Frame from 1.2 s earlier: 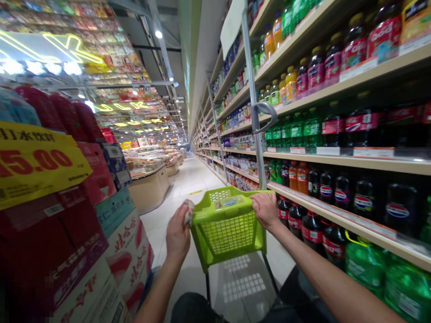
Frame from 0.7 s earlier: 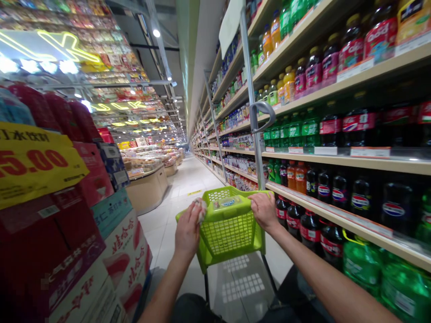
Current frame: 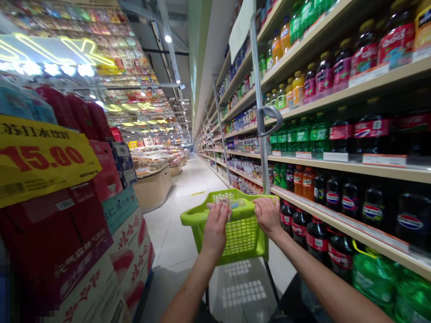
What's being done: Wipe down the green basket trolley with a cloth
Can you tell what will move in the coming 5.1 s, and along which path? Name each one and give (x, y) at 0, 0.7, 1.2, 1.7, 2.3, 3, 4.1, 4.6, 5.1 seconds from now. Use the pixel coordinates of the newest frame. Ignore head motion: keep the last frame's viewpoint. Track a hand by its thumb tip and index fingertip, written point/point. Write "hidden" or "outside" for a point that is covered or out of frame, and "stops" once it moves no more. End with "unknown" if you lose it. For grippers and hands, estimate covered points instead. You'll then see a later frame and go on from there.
green basket trolley: (232, 230) (232, 233) (233, 232) (231, 232) (231, 232) (216, 228) (216, 239) (223, 235) (222, 230)
small white cloth: (222, 206) (237, 202) (248, 199) (252, 201) (250, 199) (241, 206) (246, 208) (264, 200) (242, 205)
left hand: (224, 218)/(229, 206) (212, 225)/(210, 211) (216, 225)/(210, 211) (214, 222)/(208, 212) (218, 221)/(214, 212) (246, 234)/(245, 218) unknown
right hand: (257, 204)/(251, 202) (243, 211)/(234, 202) (256, 208)/(247, 199) (259, 207)/(251, 199) (255, 204)/(248, 196) (248, 209)/(240, 202) (252, 219)/(243, 212) (269, 206)/(263, 199) (245, 215)/(237, 212)

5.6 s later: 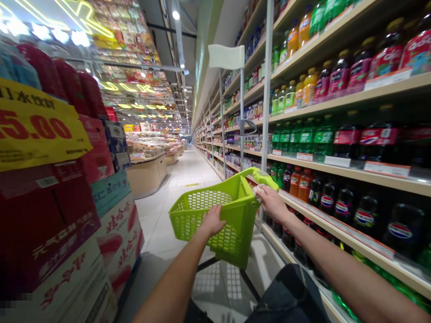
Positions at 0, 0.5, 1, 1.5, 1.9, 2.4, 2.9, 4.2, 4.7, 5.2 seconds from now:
green basket trolley: (221, 220) (218, 205) (212, 199) (212, 201) (215, 208) (220, 221) (220, 223) stops
small white cloth: (258, 191) (243, 193) (249, 187) (237, 202) (246, 200) (250, 210) (234, 231) (184, 239) (223, 218) (242, 230)
left hand: (224, 222)/(221, 204) (240, 194)/(243, 195) (224, 198)/(226, 191) (215, 199)/(213, 200) (220, 207)/(218, 204) (213, 230)/(215, 213) (211, 238)/(212, 216) (162, 247)/(171, 227) (198, 239)/(207, 221) (214, 237)/(219, 218)
right hand: (263, 199)/(255, 192) (248, 195)/(244, 188) (249, 190)/(248, 182) (244, 209)/(236, 207) (252, 209)/(244, 205) (256, 221)/(246, 217) (237, 237)/(228, 234) (189, 250)/(181, 247) (228, 232)/(218, 228) (248, 233)/(236, 230)

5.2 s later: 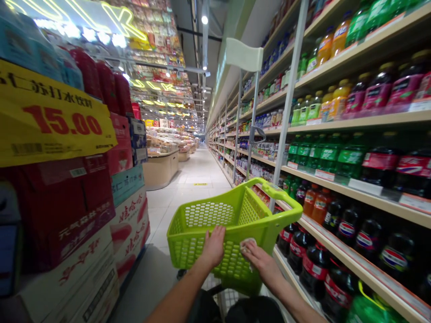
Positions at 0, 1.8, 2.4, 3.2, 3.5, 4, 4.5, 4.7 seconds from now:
small white cloth: (248, 246) (250, 222) (248, 226) (245, 230) (214, 235) (197, 236) (207, 234) (188, 239)
left hand: (218, 247)/(224, 227) (228, 252)/(233, 228) (251, 217)/(252, 214) (238, 234)/(245, 224) (209, 239)/(217, 229) (192, 239)/(200, 231) (209, 234)/(211, 235) (185, 239)/(191, 233)
right hand: (254, 250)/(242, 244) (258, 225)/(249, 219) (252, 229)/(247, 211) (263, 232)/(255, 216) (256, 233)/(250, 220) (250, 235)/(245, 222) stops

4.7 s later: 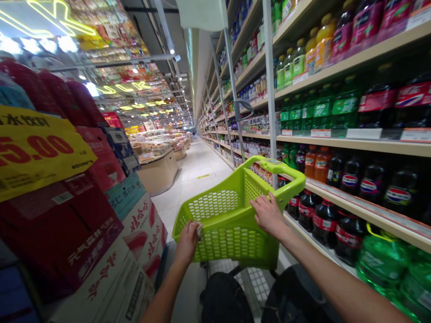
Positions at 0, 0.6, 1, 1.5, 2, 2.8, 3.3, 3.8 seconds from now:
small white cloth: (199, 231) (179, 233) (195, 227) (180, 235) (185, 230) (194, 230) (199, 224) (208, 223)
left hand: (196, 232)/(200, 225) (181, 237)/(187, 227) (191, 232)/(192, 223) (177, 243)/(182, 228) (183, 242)/(191, 225) (187, 237)/(190, 225) (197, 224)/(197, 227) (201, 234)/(208, 219)

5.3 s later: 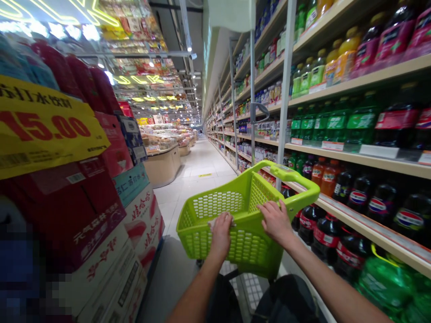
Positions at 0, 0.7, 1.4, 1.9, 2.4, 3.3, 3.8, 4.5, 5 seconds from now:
small white cloth: (217, 223) (229, 216) (240, 218) (280, 197) (268, 207) (275, 201) (259, 214) (274, 200) (271, 204)
left hand: (222, 230)/(231, 217) (211, 208)/(228, 205) (221, 237)/(222, 217) (223, 239)/(223, 217) (225, 242)/(224, 217) (227, 245)/(227, 217) (227, 243)/(228, 217) (231, 244)/(230, 217) (234, 243)/(233, 218)
right hand: (264, 217)/(257, 206) (227, 220)/(226, 204) (246, 216)/(239, 211) (282, 200)/(274, 193) (276, 204)/(266, 199) (282, 202)/(271, 196) (264, 213)/(255, 209) (277, 204)/(266, 195) (273, 207)/(263, 198)

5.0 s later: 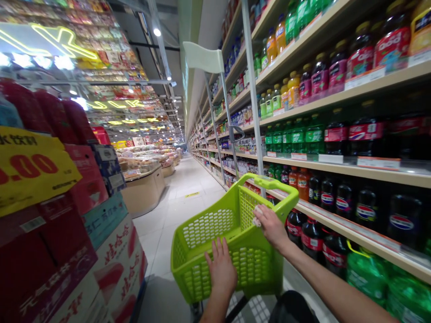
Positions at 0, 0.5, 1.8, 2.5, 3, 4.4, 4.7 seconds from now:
small white cloth: (257, 219) (252, 226) (195, 277) (226, 253) (242, 247) (286, 241) (277, 222)
left hand: (227, 268)/(223, 239) (225, 270)/(220, 242) (173, 304)/(173, 271) (205, 276)/(206, 246) (221, 270)/(222, 241) (246, 259)/(247, 233) (246, 259)/(246, 232)
right hand: (260, 222)/(249, 214) (257, 230)/(246, 223) (189, 306)/(187, 302) (231, 263)/(220, 255) (245, 263)/(235, 257) (292, 249)/(278, 239) (283, 227)/(271, 217)

